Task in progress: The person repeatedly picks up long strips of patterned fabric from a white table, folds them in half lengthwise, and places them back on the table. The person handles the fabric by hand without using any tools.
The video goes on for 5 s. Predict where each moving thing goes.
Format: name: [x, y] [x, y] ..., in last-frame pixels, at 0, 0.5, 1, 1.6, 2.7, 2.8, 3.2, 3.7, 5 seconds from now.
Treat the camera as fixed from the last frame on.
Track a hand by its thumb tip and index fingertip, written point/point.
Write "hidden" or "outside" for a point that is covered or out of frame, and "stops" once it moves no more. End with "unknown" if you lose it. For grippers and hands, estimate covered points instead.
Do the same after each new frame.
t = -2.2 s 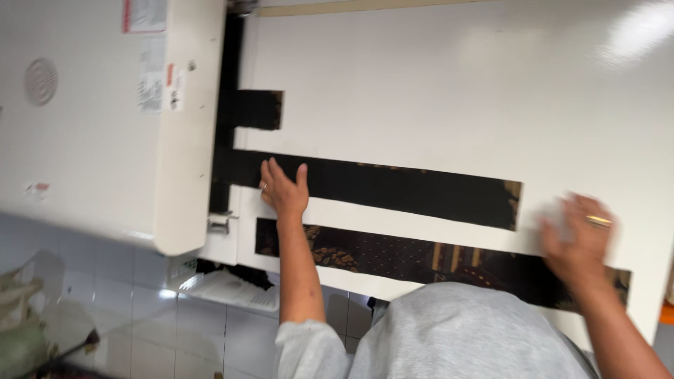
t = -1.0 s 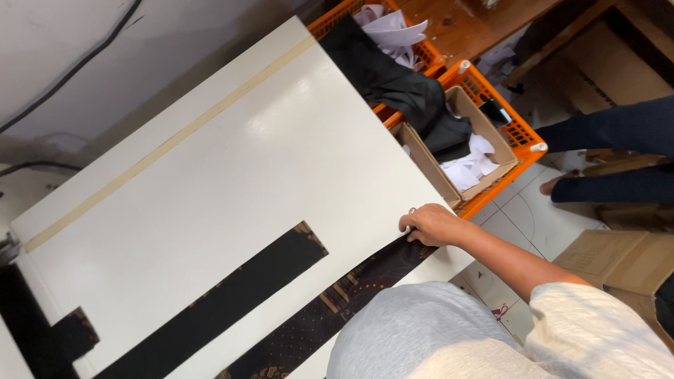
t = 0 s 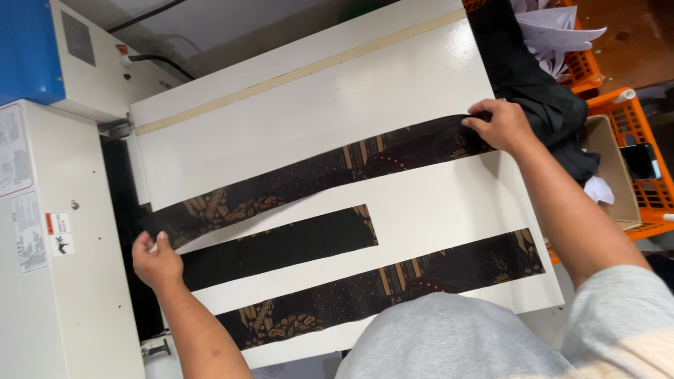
brown patterned fabric strip: [321, 172] [349, 167] stops
plain black fabric strip: hidden [544, 101] [549, 103] [443, 255] [349, 285] [353, 281] [381, 275] [378, 255] [376, 252]
right hand: [467, 125]/[475, 112] [543, 128]/[566, 123] [573, 95]/[582, 92] [535, 279]/[527, 269] [440, 273]/[428, 263] [461, 266]/[448, 252] [500, 235]/[498, 230] [496, 212]/[491, 198] [501, 206]/[509, 178]

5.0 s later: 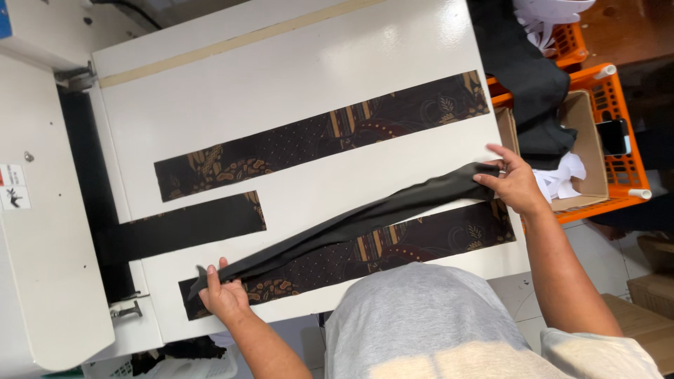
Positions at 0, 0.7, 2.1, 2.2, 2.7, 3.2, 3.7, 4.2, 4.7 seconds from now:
brown patterned fabric strip: [319, 135] [319, 135] [319, 135] [319, 135] [319, 135] [319, 135] [319, 135] [323, 120] [271, 133]
plain black fabric strip: [353, 222] [339, 223] [318, 107] [316, 106] [317, 106] [321, 104] [323, 104] [307, 112] [268, 132]
left hand: [207, 273]/[204, 269] [211, 274]/[202, 275] [183, 171]/[161, 160] [186, 169]/[163, 160] [181, 161]/[167, 153] [182, 161]/[165, 160] [180, 173]/[157, 161] [266, 143]/[223, 142] [194, 146]/[156, 158]
right hand: [477, 179]/[487, 152] [489, 163]/[497, 165] [472, 72]/[474, 75] [471, 72]/[474, 75] [478, 77]/[479, 80] [476, 78]/[490, 66] [483, 87]/[501, 65] [497, 124]/[502, 132] [483, 127]/[490, 133]

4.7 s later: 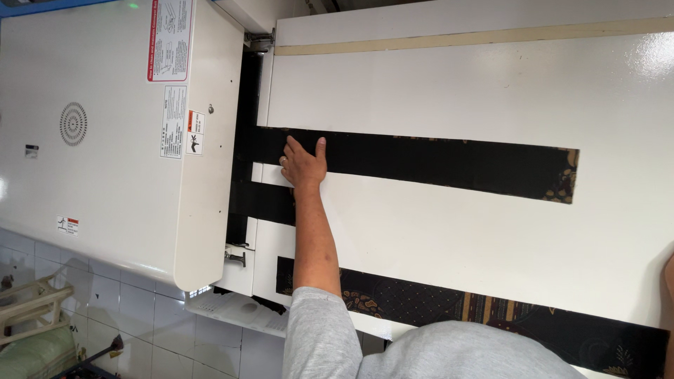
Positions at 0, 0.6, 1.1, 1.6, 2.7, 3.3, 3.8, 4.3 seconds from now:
brown patterned fabric strip: [405, 160] [394, 165] [369, 179] stops
brown patterned fabric strip: [461, 307] [461, 307] [437, 298] [439, 268] [451, 266] stops
plain black fabric strip: [405, 160] [395, 166] [369, 179] stops
left hand: [323, 140]/[288, 138] [421, 201]/[388, 171] [286, 258]/[269, 257] [270, 230]/[257, 227] [301, 226]/[282, 219] [305, 230]/[286, 220] [470, 299]/[448, 243] outside
right hand: [650, 228]/[654, 236] [649, 235]/[661, 239] [602, 331]/[612, 324] [629, 277]/[638, 270] outside outside outside outside

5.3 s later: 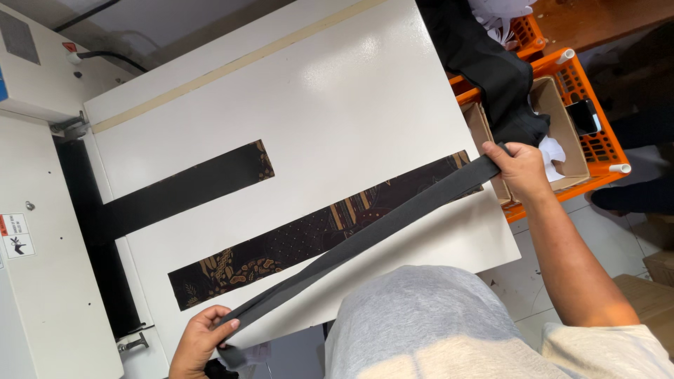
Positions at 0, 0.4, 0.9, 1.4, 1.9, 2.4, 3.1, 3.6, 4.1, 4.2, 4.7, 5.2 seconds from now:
plain black fabric strip: [363, 240] [351, 254] [350, 268] [346, 254] [344, 249] [363, 244] [343, 233] [335, 225] [339, 223] [340, 222] [346, 219] [329, 220]
left hand: [237, 321]/[235, 318] [230, 315]/[231, 310] [208, 316]/[209, 317] [203, 315]/[207, 321] [198, 308]/[190, 314] [201, 300]/[204, 296] [179, 305]/[166, 299] [184, 284]/[172, 275] [189, 276]/[175, 272] [188, 278]/[174, 275] [187, 284]/[173, 283] [265, 238]/[226, 244]
right hand: [484, 146]/[487, 161] [470, 184]/[487, 198] [488, 206]/[490, 207] [475, 213]/[482, 195] [472, 205]/[481, 195] [486, 182]/[495, 186] [493, 172]/[496, 176] [462, 164]/[470, 162] [469, 169]/[480, 159] [470, 169]/[481, 159] [484, 155]/[495, 150] [482, 161]/[494, 159]

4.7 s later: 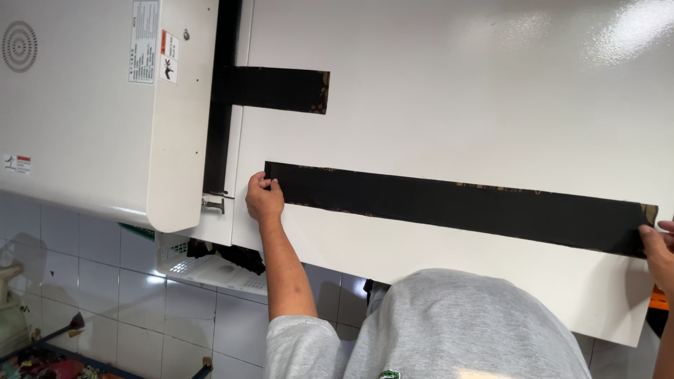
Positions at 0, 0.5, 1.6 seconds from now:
brown patterned fabric strip: [451, 204] [439, 198] [369, 170]
plain black fabric strip: [451, 205] [440, 198] [371, 169]
left hand: [275, 183]/[263, 176] [369, 181]/[329, 167] [309, 137]/[272, 132]
right hand: [645, 221]/[659, 222] [638, 226]/[651, 231] [614, 231]/[639, 229]

